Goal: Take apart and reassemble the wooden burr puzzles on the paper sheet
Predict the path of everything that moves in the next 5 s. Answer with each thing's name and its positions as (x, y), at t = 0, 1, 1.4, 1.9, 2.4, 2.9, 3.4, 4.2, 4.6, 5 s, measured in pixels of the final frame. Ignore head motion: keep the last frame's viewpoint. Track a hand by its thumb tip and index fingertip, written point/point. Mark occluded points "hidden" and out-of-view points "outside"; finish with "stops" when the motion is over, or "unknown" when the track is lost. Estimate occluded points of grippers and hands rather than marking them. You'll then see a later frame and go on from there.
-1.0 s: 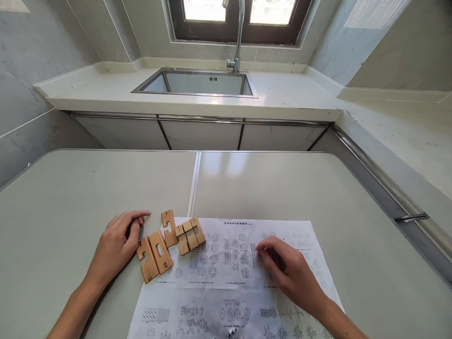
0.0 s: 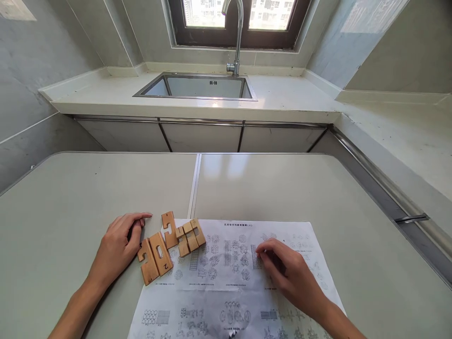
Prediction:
flat wooden piece with side notch, marked 1: (148, 263) (148, 263) (148, 263) (152, 261) (152, 260) (152, 263) (151, 266) (146, 277) (251, 295) (259, 269)
flat wooden piece with oval slot, marked 2: (160, 254) (160, 254) (160, 254) (161, 253) (160, 251) (160, 252) (160, 252) (154, 259) (254, 276) (267, 263)
flat wooden piece with T-shaped notch: (169, 229) (169, 229) (169, 229) (172, 236) (172, 242) (172, 244) (172, 244) (171, 248) (277, 277) (287, 267)
left hand: (141, 223)/(150, 219) (158, 233)/(156, 215) (178, 272)/(173, 218) (176, 259)/(172, 217) (175, 257)/(173, 220) (173, 258)/(166, 221) (174, 260)/(160, 226) (173, 268)/(148, 226) (272, 307)/(268, 242) (291, 306)/(284, 233)
right hand: (265, 254)/(258, 258) (265, 254)/(259, 258) (265, 254)/(258, 257) (265, 254)/(258, 257) (265, 255)/(258, 258) (266, 255)/(259, 259) (265, 255)/(259, 259) (266, 256)/(260, 260) (281, 253)/(251, 248) (275, 243)/(257, 248)

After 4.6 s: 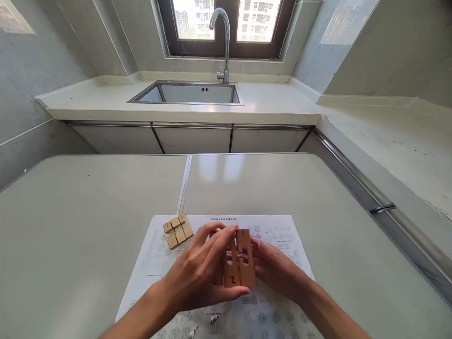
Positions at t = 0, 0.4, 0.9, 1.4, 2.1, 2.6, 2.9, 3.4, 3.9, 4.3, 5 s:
flat wooden piece with side notch, marked 1: (218, 269) (230, 251) (241, 234) (239, 238) (235, 236) (234, 236) (234, 238) (233, 233) stops
flat wooden piece with oval slot, marked 2: (231, 261) (246, 251) (252, 242) (260, 236) (254, 225) (253, 226) (249, 229) (240, 228) (231, 236) stops
flat wooden piece with T-shaped notch: (246, 257) (259, 251) (264, 243) (273, 232) (266, 234) (268, 236) (264, 239) (258, 244) (251, 255) (250, 258) (249, 260)
left hand: (247, 290)/(240, 227) (265, 288)/(257, 220) (244, 249)/(231, 259) (234, 247)/(232, 256) (231, 241)/(229, 251) (230, 241)/(229, 252) (232, 242)/(231, 252) (228, 236)/(231, 245) (230, 240)/(232, 249) stops
right hand: (254, 239)/(231, 238) (253, 232)/(239, 239) (257, 227)/(240, 225) (262, 224)/(250, 231) (258, 233)/(248, 215) (257, 233)/(250, 214) (253, 237)/(245, 216) (250, 248)/(240, 225) (242, 258)/(234, 236) (239, 261)/(232, 238) (240, 263)/(232, 239)

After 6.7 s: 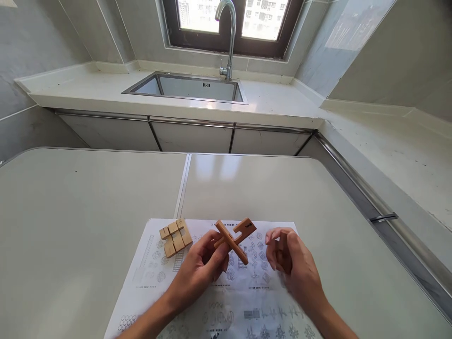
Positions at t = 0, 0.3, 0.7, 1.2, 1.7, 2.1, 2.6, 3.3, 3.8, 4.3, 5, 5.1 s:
flat wooden piece with side notch, marked 1: (238, 235) (242, 243) (246, 246) (254, 259) (270, 282) (272, 289) (273, 294) (262, 285) (261, 284) (257, 291) (285, 214) (284, 214)
flat wooden piece with oval slot, marked 2: (232, 242) (235, 247) (239, 251) (246, 259) (252, 290) (253, 299) (263, 277) (255, 267) (252, 267) (254, 274) (285, 213) (284, 213)
flat wooden piece with T-shaped notch: (283, 256) (292, 252) (298, 252) (281, 233) (263, 264) (259, 275) (261, 288) (249, 282) (245, 282) (243, 289) (291, 212) (291, 212)
left hand: (230, 242)/(233, 247) (233, 248)/(235, 253) (237, 251)/(240, 255) (242, 260)/(244, 263) (246, 274)/(247, 280) (247, 280)/(250, 286) (248, 282)/(251, 286) (241, 268)/(243, 272) (244, 264)/(241, 268) (236, 252)/(237, 259) (230, 242)/(232, 239) (231, 242)/(233, 239)
right hand: (288, 232)/(270, 243) (294, 223)/(278, 234) (288, 224)/(284, 232) (289, 225)/(276, 223) (274, 245)/(257, 241) (265, 250)/(248, 243) (260, 254)/(249, 252) (254, 255)/(246, 253) (251, 254)/(243, 253) (255, 265)/(251, 270) (291, 222)/(293, 224) (291, 223)/(293, 224)

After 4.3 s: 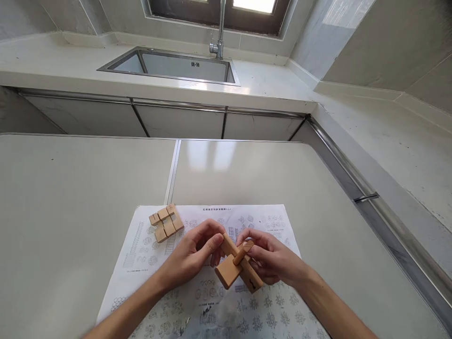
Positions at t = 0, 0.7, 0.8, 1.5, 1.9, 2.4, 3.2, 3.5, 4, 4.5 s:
flat wooden piece with side notch, marked 1: (244, 268) (273, 197) (273, 197) (273, 199) stops
flat wooden piece with oval slot, marked 2: (242, 253) (273, 196) stops
flat wooden piece with T-shaped notch: (231, 267) (279, 195) stops
notched pale wooden bar, marked 1: (157, 228) (157, 228) (157, 228) (157, 228) (157, 228) (157, 228) (158, 231) (164, 234) (207, 255) (204, 251)
notched pale wooden bar, marked 2: (167, 223) (167, 223) (167, 223) (167, 223) (167, 223) (167, 223) (165, 225) (172, 230) (216, 254) (214, 245)
pale wooden bar with single square notch: (176, 218) (176, 218) (176, 218) (176, 218) (176, 218) (176, 218) (175, 221) (183, 225) (226, 249) (230, 248)
left hand: (225, 234)/(226, 241) (219, 225)/(222, 223) (220, 226)/(222, 223) (220, 227)/(224, 226) (221, 227)/(225, 227) (226, 236)/(229, 241) (179, 234)/(165, 208) (183, 237)/(176, 211) (224, 266)/(225, 231) (206, 271)/(208, 234)
right hand: (243, 245)/(240, 251) (279, 204)/(281, 206) (279, 205)/(281, 207) (282, 202)/(283, 209) (283, 203)/(282, 212) (249, 230)/(260, 245) (241, 235)/(252, 249) (240, 236)/(250, 250) (235, 249)/(239, 248) (232, 263)/(229, 232)

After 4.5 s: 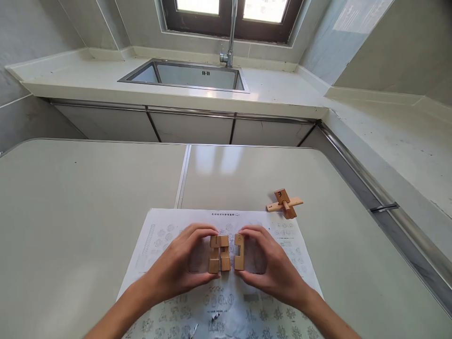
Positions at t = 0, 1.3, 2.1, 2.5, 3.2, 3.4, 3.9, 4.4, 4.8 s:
notched pale wooden bar, marked 1: (214, 254) (222, 284) (237, 271) (237, 272) (215, 236) (218, 238) (222, 259) (224, 283) (226, 287)
notched pale wooden bar, marked 2: (225, 253) (225, 253) (225, 253) (225, 253) (225, 253) (227, 257) (242, 252) (234, 279) (232, 280)
pale wooden bar with single square notch: (239, 252) (236, 283) (233, 277) (232, 280) (206, 237) (209, 240) (217, 250) (228, 265) (227, 267)
left hand: (215, 274)/(218, 237) (223, 316)/(238, 278) (234, 279)/(242, 292) (234, 276)/(238, 288) (211, 239)/(212, 255) (214, 243)/(218, 252) (218, 250)/(223, 261) (221, 260)/(225, 260) (222, 267)/(225, 264)
right hand: (241, 268)/(238, 236) (232, 300)/(234, 263) (236, 280)/(233, 253) (236, 277)/(233, 253) (235, 272)/(232, 245) (234, 271)/(225, 257) (254, 259)/(250, 242) (242, 288)/(241, 259) (237, 289)/(241, 264)

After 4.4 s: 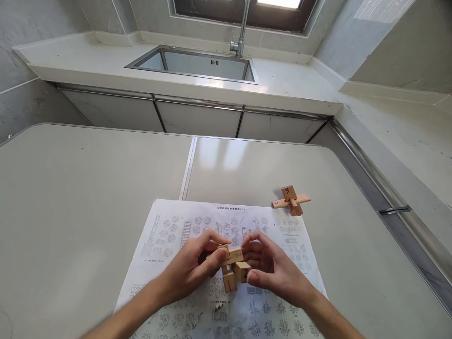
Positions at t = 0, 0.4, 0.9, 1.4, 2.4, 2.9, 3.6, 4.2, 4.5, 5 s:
notched pale wooden bar, marked 1: (228, 273) (229, 277) (234, 270) (234, 272) (259, 227) (271, 207) (272, 195) stops
notched pale wooden bar, marked 2: (242, 270) (239, 270) (241, 268) (240, 271) (260, 234) (270, 213) (273, 200) stops
pale wooden bar with single square notch: (232, 256) (231, 258) (232, 259) (234, 259) (261, 226) (272, 207) (273, 197) stops
left hand: (226, 250)/(229, 251) (227, 258)/(229, 255) (240, 311)/(239, 249) (238, 298)/(244, 245) (229, 257)/(230, 219) (228, 253)/(233, 232) (230, 255)/(233, 250) (178, 201)/(170, 216) (178, 198)/(171, 212) (172, 174)/(165, 185)
right hand: (247, 280)/(245, 251) (242, 279)/(245, 256) (248, 275)/(244, 253) (252, 274)/(243, 255) (262, 227)/(260, 253) (273, 217)/(266, 219) (260, 226)/(254, 229) (249, 238)/(253, 251) (250, 232)/(254, 247) (250, 226)/(253, 240)

